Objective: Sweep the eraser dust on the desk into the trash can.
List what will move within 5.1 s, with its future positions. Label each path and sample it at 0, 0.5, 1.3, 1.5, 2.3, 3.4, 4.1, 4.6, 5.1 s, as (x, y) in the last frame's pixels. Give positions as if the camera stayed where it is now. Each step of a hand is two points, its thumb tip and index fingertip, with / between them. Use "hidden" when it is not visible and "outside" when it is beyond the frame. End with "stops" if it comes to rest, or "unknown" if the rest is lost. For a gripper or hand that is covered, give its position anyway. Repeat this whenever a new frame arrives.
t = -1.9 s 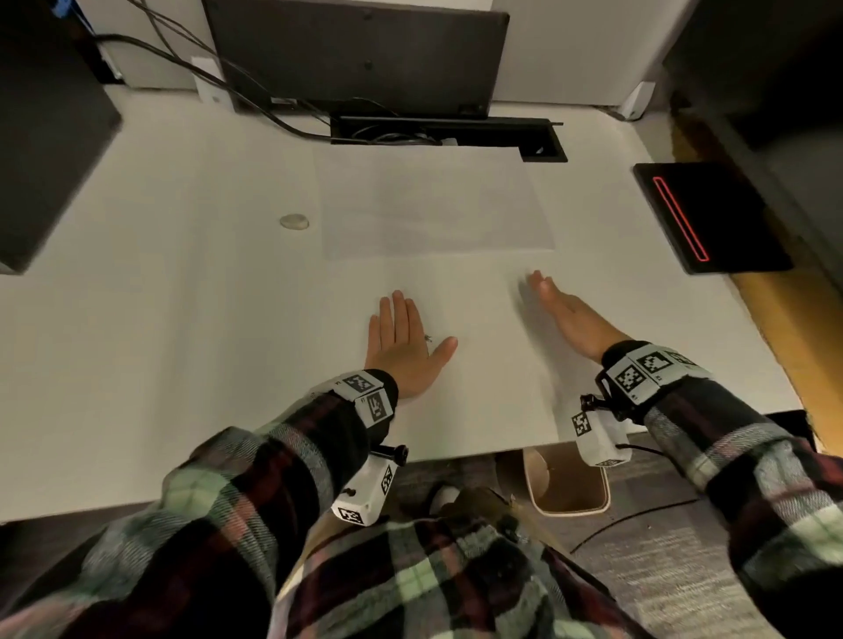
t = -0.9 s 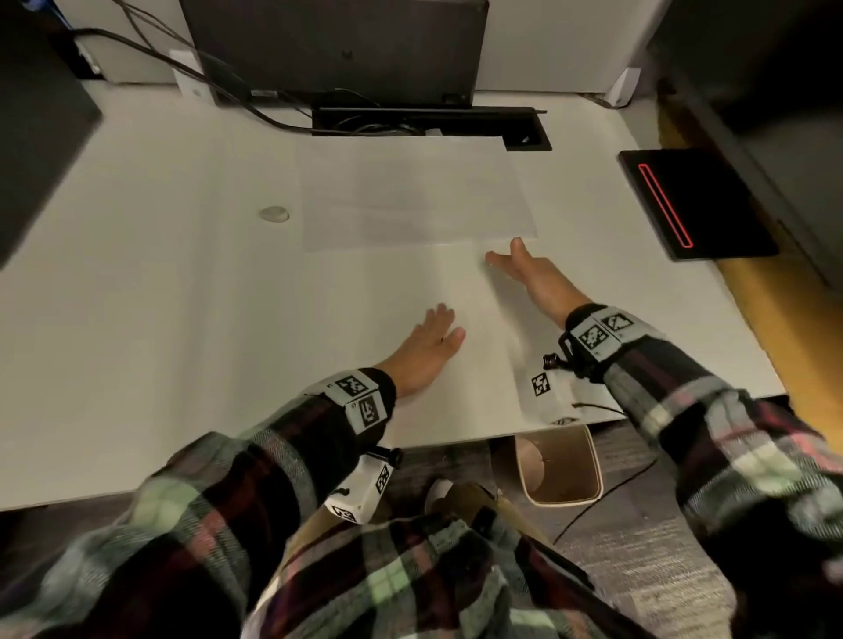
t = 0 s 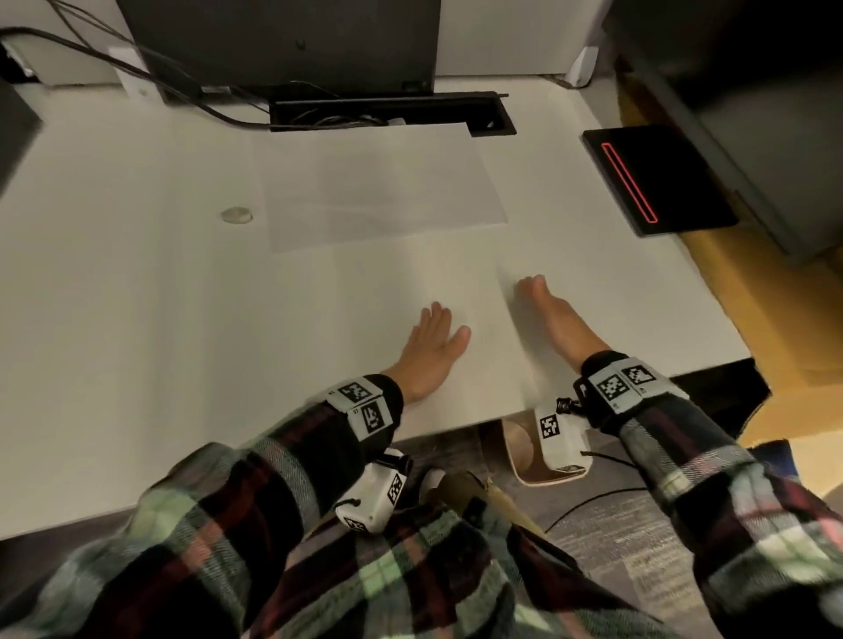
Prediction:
dark eraser dust pile: (419, 339) (423, 344) (473, 341) (475, 339) (481, 335) (475, 336) (484, 344) stops
left hand: (465, 329)/(445, 307) (333, 328)/(331, 300) (336, 336)/(334, 301) (354, 341)/(340, 304) (486, 336)/(441, 299) (363, 344)/(312, 326) (487, 316)/(474, 290) (485, 335)/(479, 311) (397, 323)/(355, 292)
right hand: (534, 273)/(520, 279) (364, 403)/(358, 352) (391, 422)/(383, 352) (451, 374)/(457, 314) (532, 289)/(523, 275) (452, 255)/(444, 251) (560, 291)/(551, 290) (563, 331)/(564, 312) (532, 305)/(530, 297)

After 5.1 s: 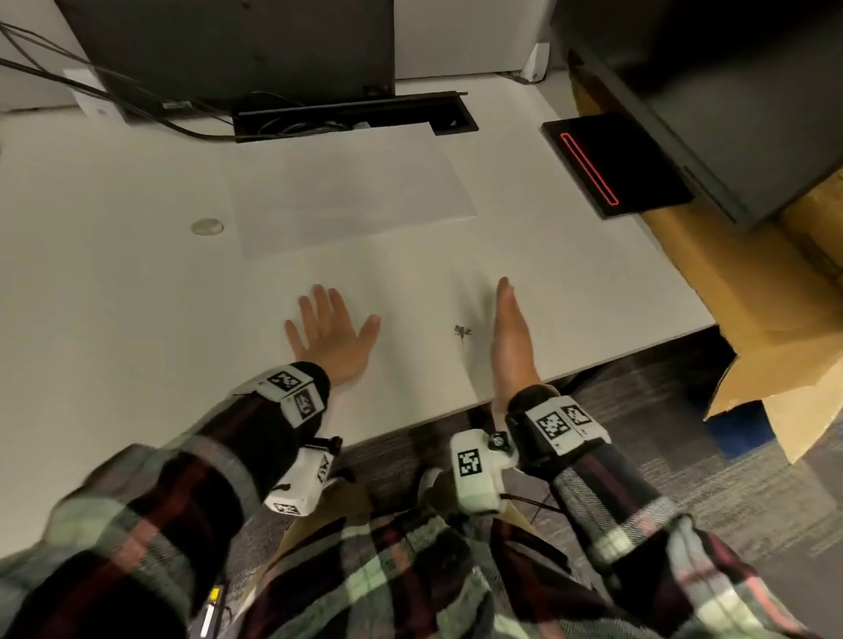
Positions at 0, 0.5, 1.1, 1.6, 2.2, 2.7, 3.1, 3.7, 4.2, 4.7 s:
left hand: (376, 319)/(332, 293) (413, 279)/(400, 259) (441, 280)/(448, 276) (409, 267)/(389, 249) (416, 243)/(425, 250) (456, 293)/(454, 301) (448, 311)/(447, 299) (423, 308)/(411, 287) (460, 291)/(470, 277) (581, 428)/(593, 425)
right hand: (503, 289)/(502, 282) (509, 242)/(505, 255) (498, 226)/(473, 246) (453, 290)/(435, 334) (484, 254)/(462, 263) (533, 252)/(521, 261) (540, 289)/(517, 284) (532, 308)/(540, 304) (515, 322)/(510, 311) (604, 403)/(591, 399)

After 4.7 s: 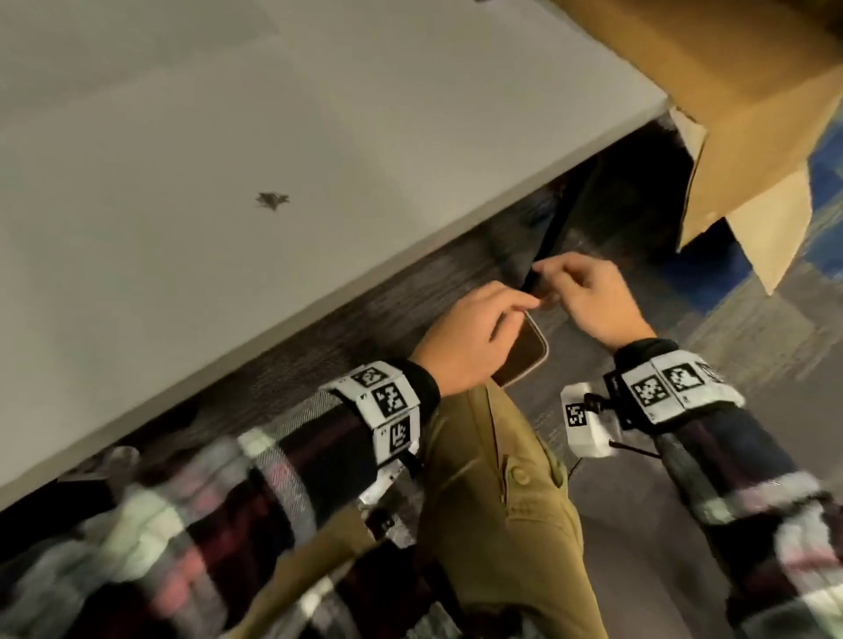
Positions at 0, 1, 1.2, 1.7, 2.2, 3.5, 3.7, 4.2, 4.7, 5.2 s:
beige plastic trash can: (523, 350) (493, 340) (491, 340) (487, 303) (447, 330) (371, 381) (346, 385) (297, 408) (349, 424) (329, 416)
left hand: (517, 306)/(535, 298) (474, 347)/(454, 343) (469, 340)/(453, 343) (432, 311)/(417, 307) (381, 387)/(329, 350) (331, 351)/(368, 338) (252, 243)/(283, 217) outside (343, 353)/(332, 283) (291, 343)/(327, 316)
right hand: (547, 269)/(530, 269) (531, 349)/(544, 344) (534, 350)/(535, 346) (555, 298)/(554, 306) (533, 287)/(533, 279) (450, 303)/(439, 291) (450, 312)/(439, 298) (394, 315)/(382, 311) (427, 324)/(412, 316) (410, 328)/(394, 319)

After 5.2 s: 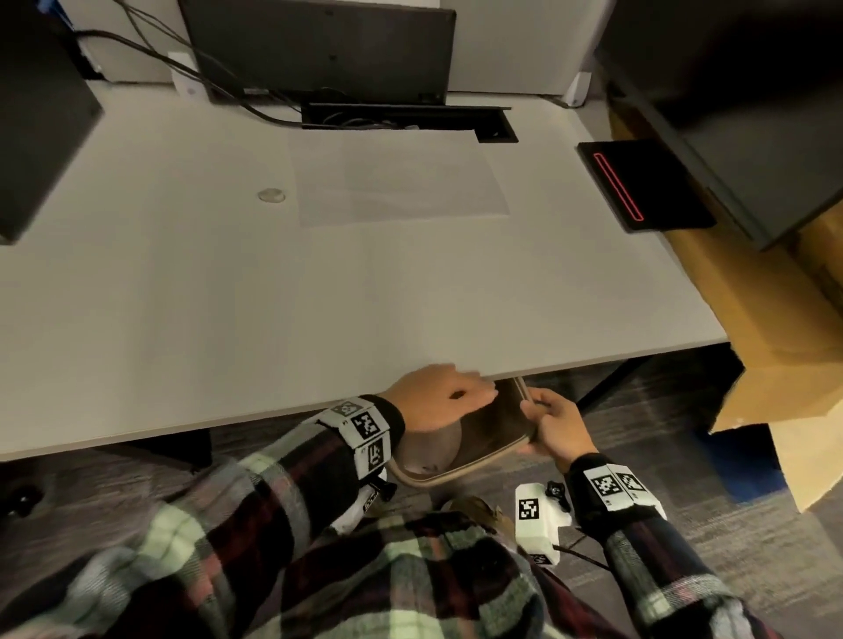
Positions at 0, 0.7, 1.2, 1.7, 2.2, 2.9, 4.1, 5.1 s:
beige plastic trash can: (464, 432) (421, 432) (469, 430) (478, 426) (533, 429) (524, 419) (547, 418) (542, 420)
left hand: (490, 390)/(496, 381) (386, 341)/(357, 303) (474, 355)/(473, 320) (375, 277)/(328, 264) (560, 373)/(559, 330) (538, 292)/(525, 278) (571, 330)/(568, 312) (501, 388)/(485, 388)
right hand: (524, 403)/(514, 394) (487, 396)/(476, 387) (536, 407)/(525, 398) (553, 413)/(543, 403) (599, 423)/(589, 413) (594, 414)/(586, 404) (622, 419)/(612, 408) (601, 438)/(594, 429)

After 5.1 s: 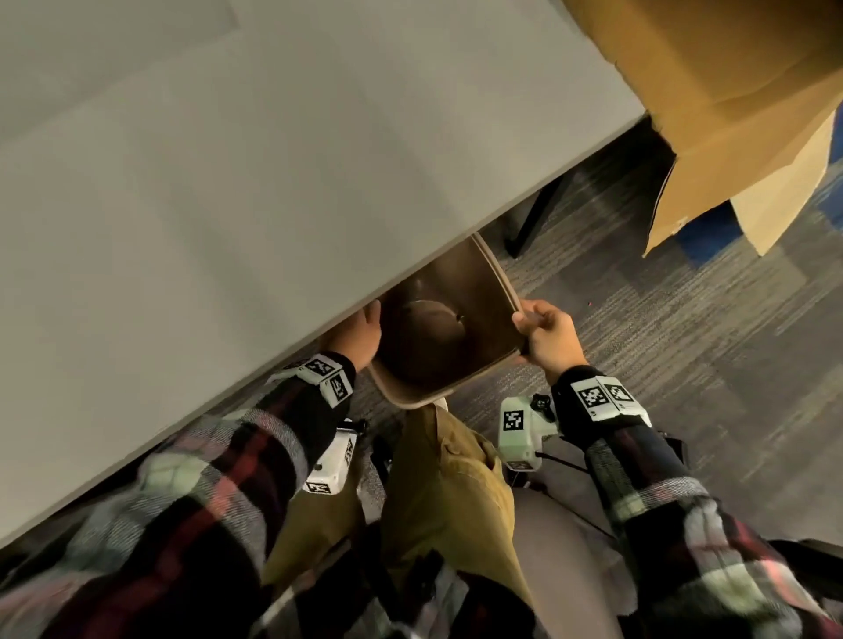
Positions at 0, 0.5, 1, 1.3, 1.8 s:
beige plastic trash can: (441, 323) (458, 312) (477, 293) (481, 293) (484, 293)
left hand: (376, 307)/(363, 308) (410, 290)/(399, 298) (447, 270)/(433, 284) (456, 271)/(442, 287) (459, 277)/(443, 289)
right hand: (517, 315)/(508, 305) (509, 315)/(503, 302) (523, 299)/(520, 288) (510, 305)/(524, 286) (522, 304)/(532, 289)

